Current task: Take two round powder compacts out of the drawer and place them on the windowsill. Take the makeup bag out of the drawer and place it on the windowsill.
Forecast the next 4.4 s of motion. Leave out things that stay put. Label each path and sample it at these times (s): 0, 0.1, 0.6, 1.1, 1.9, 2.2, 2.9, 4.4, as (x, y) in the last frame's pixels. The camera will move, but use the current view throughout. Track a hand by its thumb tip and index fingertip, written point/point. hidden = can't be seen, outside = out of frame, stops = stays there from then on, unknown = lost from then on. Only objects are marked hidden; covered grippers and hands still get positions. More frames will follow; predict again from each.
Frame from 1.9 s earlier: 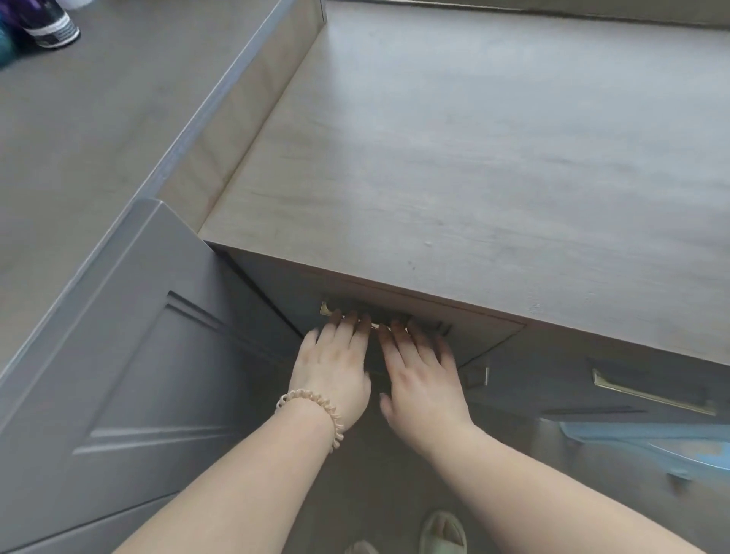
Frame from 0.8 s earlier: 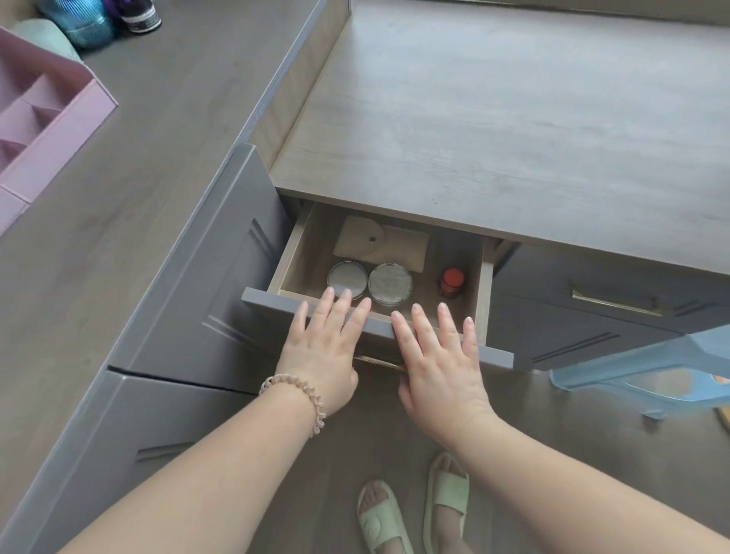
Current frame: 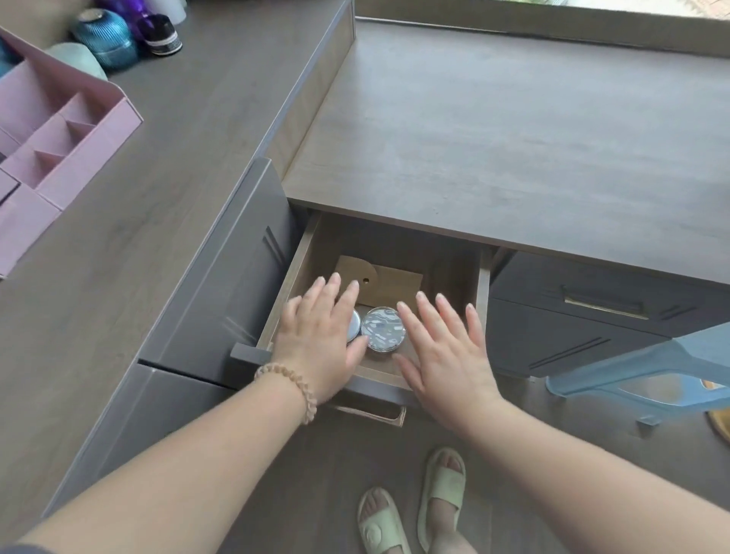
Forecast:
smooth silver round compact: (351, 326) (351, 326) (347, 323) (347, 320) (614, 204) outside outside outside
patterned clear-lidded round compact: (383, 329) (383, 329) (380, 328) (382, 328) (668, 249) outside outside outside
left hand: (369, 331)/(354, 279) (367, 309)/(361, 263) (351, 350)/(345, 304) (353, 338)/(343, 307) (618, 240)/(618, 159) outside outside (648, 265)/(620, 207)
right hand: (396, 352)/(404, 308) (394, 340)/(395, 297) (381, 342)/(376, 303) (390, 342)/(379, 303) (641, 297)/(677, 219) outside outside (713, 254)/(690, 210)

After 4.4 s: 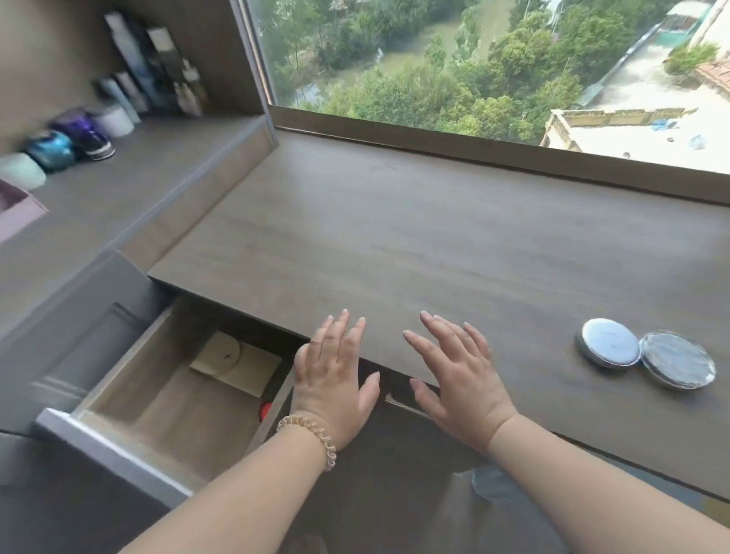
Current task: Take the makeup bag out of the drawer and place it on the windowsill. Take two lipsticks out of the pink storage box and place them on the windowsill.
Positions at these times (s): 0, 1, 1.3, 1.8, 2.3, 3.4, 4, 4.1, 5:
beige makeup pouch: (236, 364) (219, 359) (217, 364) (184, 315) (431, 252) outside outside outside hidden
left hand: (375, 381)/(357, 325) (202, 398)/(215, 360) (211, 398)/(213, 360) (192, 339)/(173, 318) (425, 278)/(417, 231) outside outside/(727, 332) (678, 355)/(647, 314) outside
right hand: (414, 381)/(408, 336) (238, 373)/(238, 343) (241, 378)/(237, 347) (220, 342)/(201, 311) (454, 296)/(475, 243) outside outside (700, 364)/(687, 314) outside

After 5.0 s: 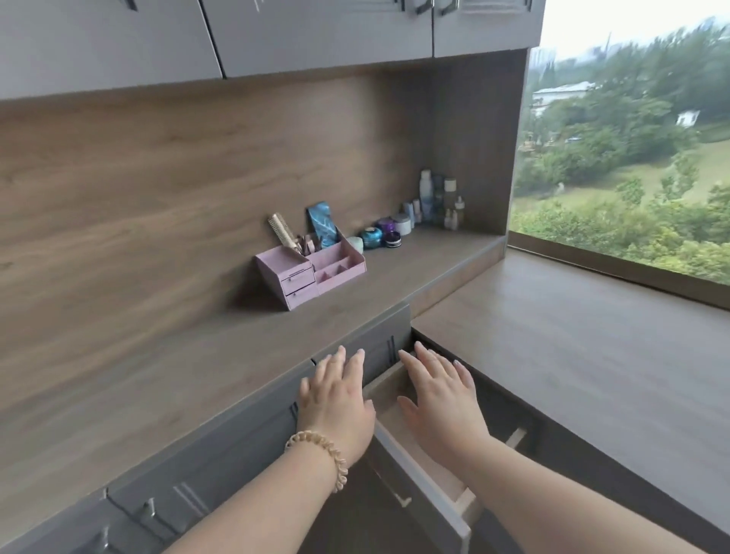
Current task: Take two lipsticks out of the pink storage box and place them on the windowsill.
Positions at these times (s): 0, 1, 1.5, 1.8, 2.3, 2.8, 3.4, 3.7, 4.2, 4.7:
small pink organizer drawer: (301, 297) (301, 297) (300, 293) (299, 296) (305, 302) (309, 306) stops
black lipstick: hidden hidden hidden hidden (287, 284) (287, 284) (294, 292) (295, 287) (295, 280) (296, 271)
black lipstick cap: hidden hidden hidden hidden (288, 288) (288, 288) hidden hidden hidden (295, 276)
pink lipstick with white cap: hidden hidden hidden hidden (292, 281) (292, 281) (298, 289) (300, 286) (303, 281) (323, 264)
left hand: (370, 388)/(361, 340) (291, 307)/(284, 277) (283, 292)/(285, 268) (276, 291)/(281, 268) (278, 292)/(282, 270) (275, 292)/(282, 271) (306, 303)/(299, 298) (303, 300)/(297, 297) (310, 299)/(300, 292) (306, 294)/(299, 265)
right hand: (397, 386)/(399, 340) (310, 306)/(298, 286) (308, 305)/(299, 296) (306, 295)/(301, 296) (324, 314)/(310, 304) (333, 314)/(312, 302) (298, 289)/(308, 295) (303, 290)/(312, 294) (316, 292)/(314, 293) (326, 280)/(330, 282)

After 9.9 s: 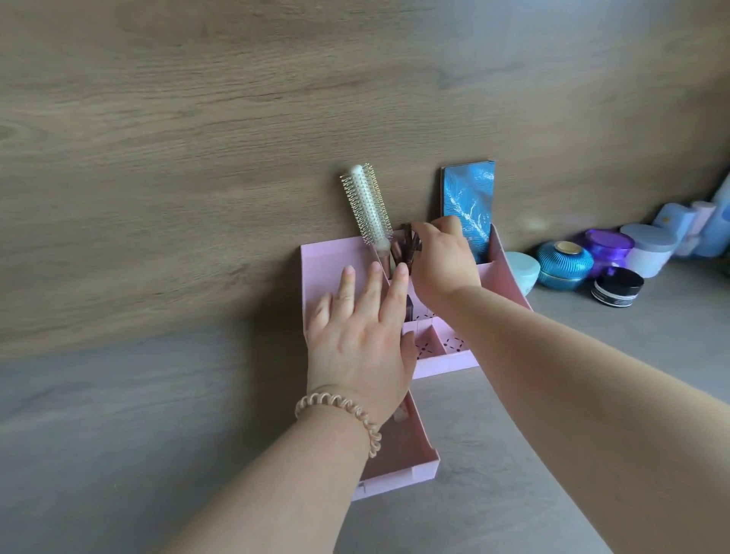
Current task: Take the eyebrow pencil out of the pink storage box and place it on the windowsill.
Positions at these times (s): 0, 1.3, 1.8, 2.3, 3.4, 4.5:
brown eyebrow pencils: (415, 249) (450, 283) (540, 342) hidden hidden hidden
left hand: (406, 335)/(393, 269) (402, 338)/(389, 274) (464, 352)/(417, 256) unknown
right hand: (416, 253)/(411, 234) (462, 283)/(454, 272) (596, 336)/(585, 325) unknown

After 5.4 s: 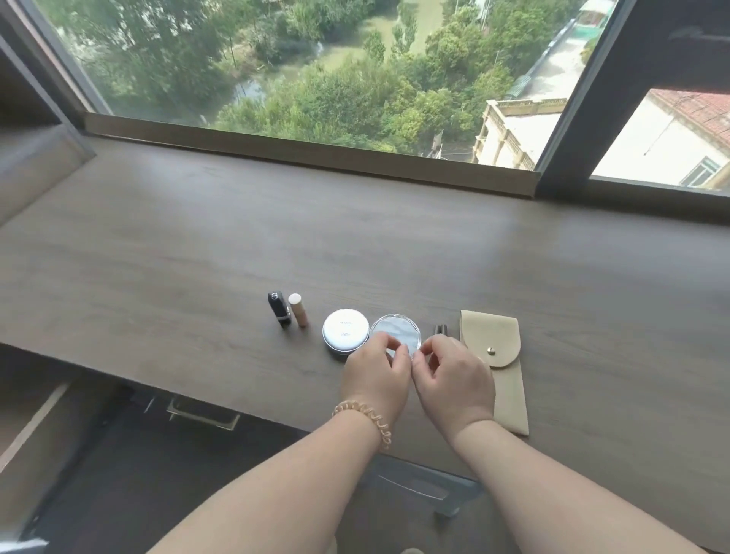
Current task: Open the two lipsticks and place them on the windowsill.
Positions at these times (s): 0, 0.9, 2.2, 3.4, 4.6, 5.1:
black lipstick: (279, 308) (284, 308) (271, 207) (374, 253) (255, 244) (236, 262)
black lipstick cap: (277, 303) (281, 303) (261, 187) (106, 63) (225, 221) (211, 249)
left hand: (401, 344)/(403, 350) (222, 298)/(222, 295) (271, 204)/(262, 203) (96, 23)/(102, 46) (234, 222)/(235, 223) (219, 249)/(216, 257)
right hand: (418, 350)/(423, 361) (262, 299)/(275, 273) (229, 228)/(257, 197) (339, 272)/(345, 265) (208, 249)/(240, 224) (170, 266)/(221, 235)

